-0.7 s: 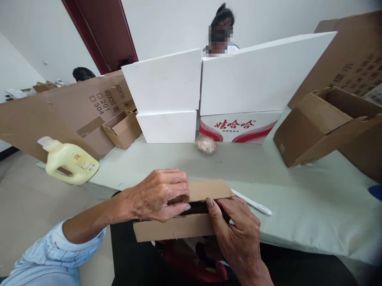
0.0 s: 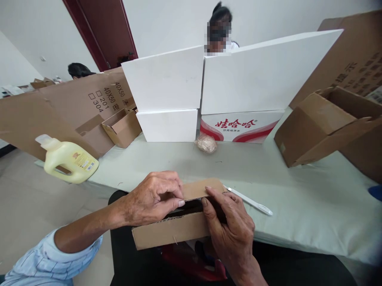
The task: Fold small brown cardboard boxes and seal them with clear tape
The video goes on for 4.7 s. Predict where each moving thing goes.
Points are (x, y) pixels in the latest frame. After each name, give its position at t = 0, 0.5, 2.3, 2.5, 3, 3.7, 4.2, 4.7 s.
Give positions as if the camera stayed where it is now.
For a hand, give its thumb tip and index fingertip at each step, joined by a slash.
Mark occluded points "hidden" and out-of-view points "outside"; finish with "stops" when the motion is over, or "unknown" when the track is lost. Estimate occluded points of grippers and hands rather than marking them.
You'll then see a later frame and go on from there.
small brown cardboard box: (179, 218) (179, 220) hidden (195, 208) (188, 228) (168, 211) (173, 208) (174, 199)
left hand: (181, 200)/(181, 208) (181, 199)/(174, 205) (208, 149)/(207, 151) (206, 152)/(209, 152) (180, 147)/(188, 148) (143, 204)/(159, 190) (140, 237)/(161, 191) (145, 215)/(155, 174)

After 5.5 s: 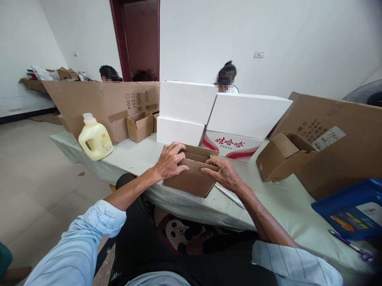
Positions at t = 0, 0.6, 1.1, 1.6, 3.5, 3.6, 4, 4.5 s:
small brown cardboard box: (192, 171) (190, 172) (191, 172) (193, 171) (280, 160) (278, 160) (273, 157) (273, 157)
left hand: (187, 167)/(183, 164) (177, 173)/(182, 158) (169, 173)/(167, 159) (176, 165)/(169, 153) (163, 165)/(160, 156) (163, 167)/(161, 158) (163, 175)/(162, 168) (195, 233)/(199, 230)
right hand: (201, 168)/(207, 170) (201, 168)/(209, 171) (208, 170)/(216, 169) (213, 178)/(219, 168) (269, 176)/(276, 176) unknown

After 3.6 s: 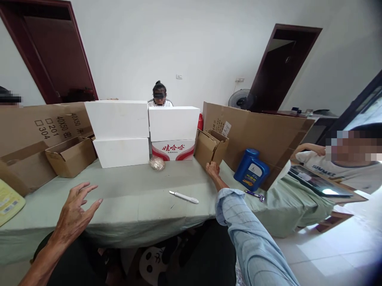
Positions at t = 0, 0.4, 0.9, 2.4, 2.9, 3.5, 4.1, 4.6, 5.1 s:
small brown cardboard box: (69, 157) (69, 157) (69, 157) (69, 157) (76, 150) (106, 182) (133, 200) (149, 189) (145, 201)
white utility knife: (184, 197) (184, 197) (176, 196) hidden hidden (176, 184) (177, 190) (177, 190) hidden
left hand: (101, 197)/(98, 187) (103, 206)/(103, 198) (144, 261)/(148, 254) (81, 178)/(78, 167) (66, 154)/(65, 150) (75, 196)/(77, 198) (99, 213)/(100, 219) (97, 229)/(113, 206) (112, 225)/(110, 188)

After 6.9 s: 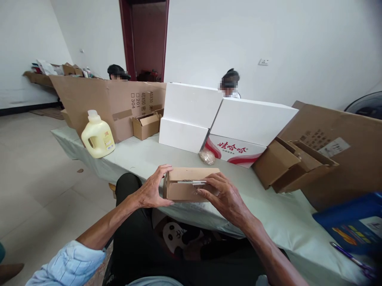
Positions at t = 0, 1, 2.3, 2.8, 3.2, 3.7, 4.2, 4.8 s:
small brown cardboard box: (192, 185) (192, 184) (192, 186) (193, 188) (192, 183) (198, 183) (208, 178) (207, 178)
strip of clear tape: hidden (193, 182) (201, 174) (197, 173) (197, 159) (214, 151) (213, 154) hidden
left hand: (172, 203)/(174, 168) (174, 192)/(185, 170) (201, 178)/(198, 175) (200, 169)/(193, 170) (200, 156)/(194, 158) (216, 152)/(211, 151) (212, 154)/(209, 153) (210, 154)/(211, 156)
right hand: (198, 188)/(200, 186) (198, 181)/(195, 183) (208, 173)/(203, 179) (209, 175)/(207, 166) (199, 186)/(201, 179) (204, 191)/(205, 184) (214, 181)/(207, 183) (212, 182)/(205, 185)

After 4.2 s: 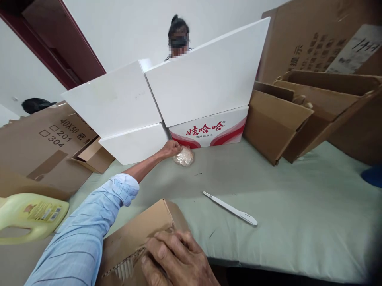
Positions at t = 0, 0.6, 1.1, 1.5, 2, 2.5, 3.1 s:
small brown cardboard box: (143, 246) (146, 242) (145, 239) (126, 249) (131, 252) (119, 282) outside
left hand: (181, 150)/(176, 152) (180, 150)/(182, 152) (183, 156)/(186, 155) (177, 159)/(183, 157) (110, 203)/(122, 186) (71, 276)/(86, 259) (77, 278)/(102, 253)
right hand: (151, 255)/(144, 259) (150, 255)/(147, 259) (142, 256)/(144, 255) (143, 283)/(145, 255) (160, 251)/(146, 221) (151, 269)/(138, 232) outside

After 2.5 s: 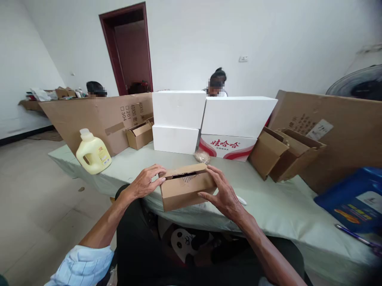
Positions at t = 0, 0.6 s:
right hand: (200, 189)/(203, 168) (204, 196)/(207, 199)

